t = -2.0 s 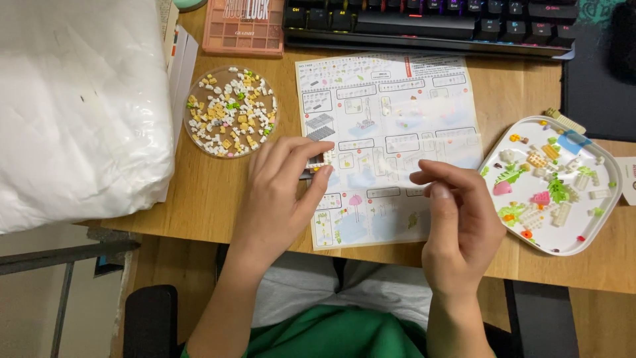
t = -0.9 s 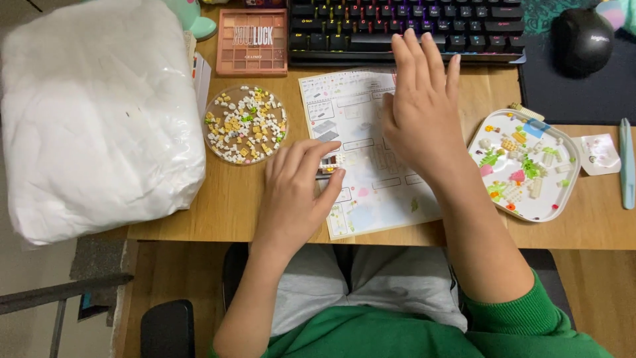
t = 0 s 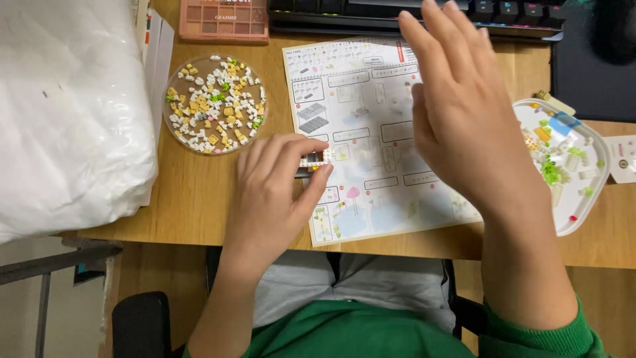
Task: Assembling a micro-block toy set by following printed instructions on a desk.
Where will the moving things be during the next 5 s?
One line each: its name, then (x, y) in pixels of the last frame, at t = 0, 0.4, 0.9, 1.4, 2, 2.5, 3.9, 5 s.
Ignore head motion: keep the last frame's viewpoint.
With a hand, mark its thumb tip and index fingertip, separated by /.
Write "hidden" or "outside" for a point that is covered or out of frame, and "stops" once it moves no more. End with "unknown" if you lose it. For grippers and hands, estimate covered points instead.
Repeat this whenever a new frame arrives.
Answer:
small micro-block model on gray base: (315, 162) (324, 165) (335, 172) (340, 178) (340, 182) (341, 183) (341, 192) (341, 195)
left hand: (329, 169)/(322, 151) (337, 170)/(331, 152) (336, 176)/(338, 155) (342, 183)/(342, 164) (342, 189)/(339, 167) (336, 186)/(342, 169) (340, 215)/(341, 169) (346, 214)/(345, 179)
right hand: (426, 93)/(405, 27) (355, 164)/(349, 140) (353, 168)/(355, 163) (360, 170)/(358, 166) (357, 179)/(360, 171) (358, 181)/(359, 173) (346, 205)/(353, 170) (344, 206)/(363, 178)

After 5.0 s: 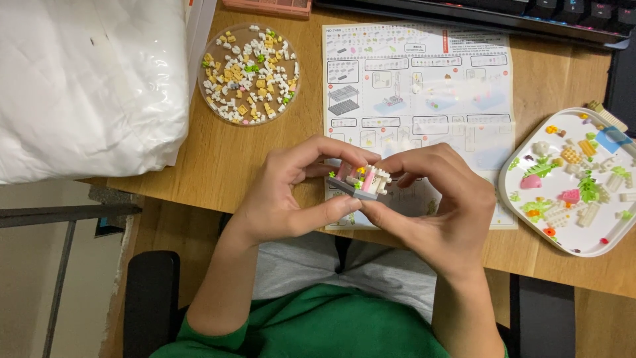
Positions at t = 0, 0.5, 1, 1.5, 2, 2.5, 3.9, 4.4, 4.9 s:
small micro-block model on gray base: (358, 182) (360, 172) (357, 165) (361, 170) (363, 170) (364, 172) (365, 180) (366, 177) (346, 141)
left hand: (360, 202)/(364, 166) (355, 193)/(356, 153) (358, 186)/(364, 142) (370, 187)/(369, 149) (369, 187)/(372, 150) (371, 186)/(368, 154) (372, 189)/(365, 171) (370, 187)/(366, 161) (352, 155)/(355, 121)
right hand: (359, 194)/(383, 168) (359, 188)/(386, 147) (384, 173)/(391, 156) (390, 164)/(394, 169) (393, 162)/(395, 166) (386, 166)/(393, 164) (381, 175)/(388, 172) (380, 173)/(392, 166) (467, 165)/(469, 155)

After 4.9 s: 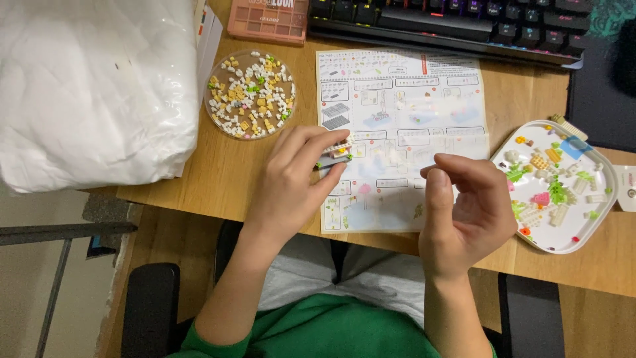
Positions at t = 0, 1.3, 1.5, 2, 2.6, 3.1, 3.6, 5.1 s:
small micro-block model on gray base: (336, 152) (328, 160) (331, 149) (354, 117) (349, 115) (361, 125) (362, 126) (372, 123)
left hand: (342, 164)/(343, 134) (327, 184)/(327, 135) (328, 166)/(333, 122) (351, 129)/(361, 88) (337, 133)/(349, 91) (348, 137)/(362, 102) (355, 145)/(364, 105) (324, 159)/(279, 89)
right hand: (441, 170)/(443, 161) (379, 203)/(379, 184) (380, 207)/(379, 185) (383, 202)/(386, 178) (445, 190)/(440, 187) (463, 194)/(459, 190) (459, 186)/(468, 167) (419, 210)/(422, 187)

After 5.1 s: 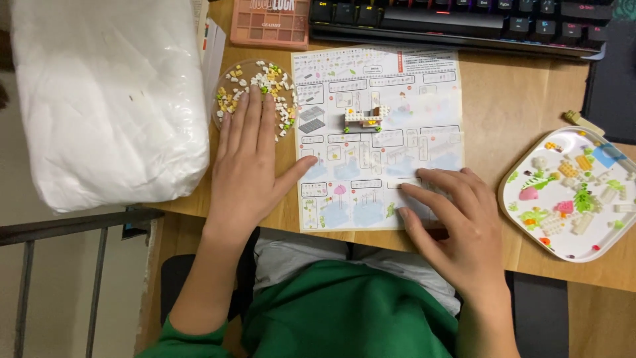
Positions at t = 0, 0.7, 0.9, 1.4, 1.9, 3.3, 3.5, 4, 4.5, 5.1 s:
left hand: (314, 158)/(269, 93) (313, 156)/(270, 94) (312, 153)/(270, 94) (289, 138)/(269, 95) (270, 113)/(277, 102) (251, 118)/(282, 109) (252, 122)/(286, 112) (256, 126)/(290, 116) (262, 121)/(290, 118) (271, 144)/(282, 141)
right hand: (403, 208)/(405, 185) (405, 211)/(408, 188) (409, 212)/(410, 191) (593, 214)/(588, 206) outside (632, 237)/(618, 225) (611, 240)/(605, 230) (601, 236)/(595, 225) (595, 215)/(612, 193) (587, 213)/(584, 195)

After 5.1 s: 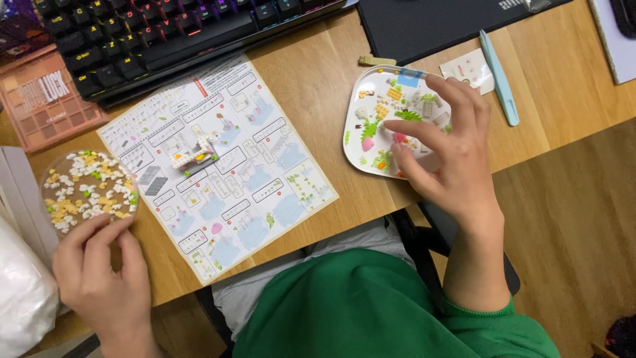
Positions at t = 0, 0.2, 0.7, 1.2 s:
clear round dish of white and yellow blocks: (89, 195) (89, 195) (124, 209) (151, 242)
left hand: (115, 224)/(124, 217) (127, 230)/(130, 222) (167, 243)/(166, 241) (185, 280)/(192, 278)
right hand: (397, 140)/(390, 126) (393, 139)/(387, 126) (260, 218)/(249, 217) (216, 242)/(206, 241)

